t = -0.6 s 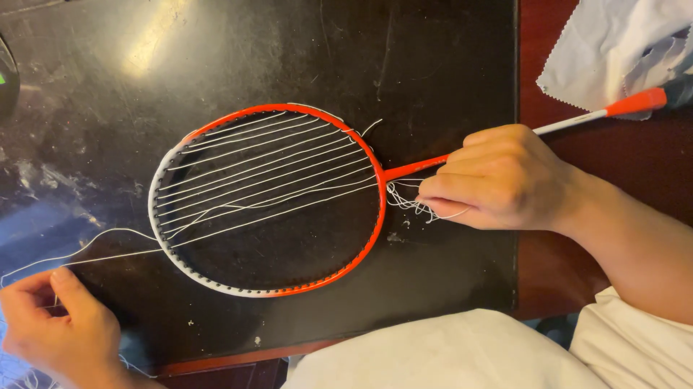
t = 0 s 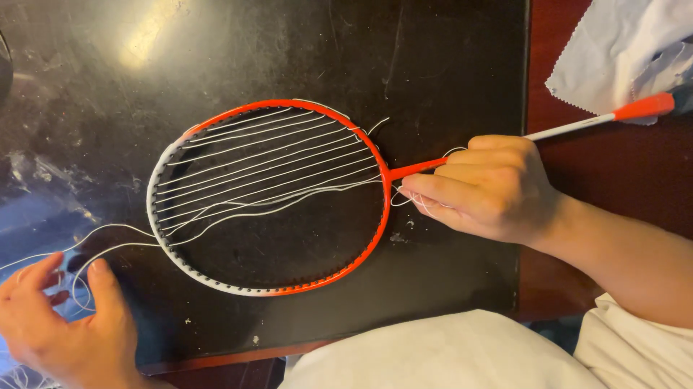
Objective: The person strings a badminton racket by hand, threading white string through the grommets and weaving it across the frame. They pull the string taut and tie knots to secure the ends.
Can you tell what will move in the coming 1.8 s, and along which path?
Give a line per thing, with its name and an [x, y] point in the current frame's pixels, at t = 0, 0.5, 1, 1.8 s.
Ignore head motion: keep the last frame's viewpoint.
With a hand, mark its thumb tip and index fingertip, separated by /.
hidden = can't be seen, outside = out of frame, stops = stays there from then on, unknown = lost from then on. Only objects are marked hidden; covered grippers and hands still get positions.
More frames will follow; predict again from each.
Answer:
white racket string: [409, 196] [419, 196] [423, 176] [416, 176]
left hand: [100, 283]/[84, 275] [124, 296]/[70, 298] [398, 191]/[395, 177] [390, 192]/[385, 184]
right hand: [411, 195]/[418, 189] [428, 196]/[429, 182] [418, 173]/[422, 160] [434, 177]/[430, 168]

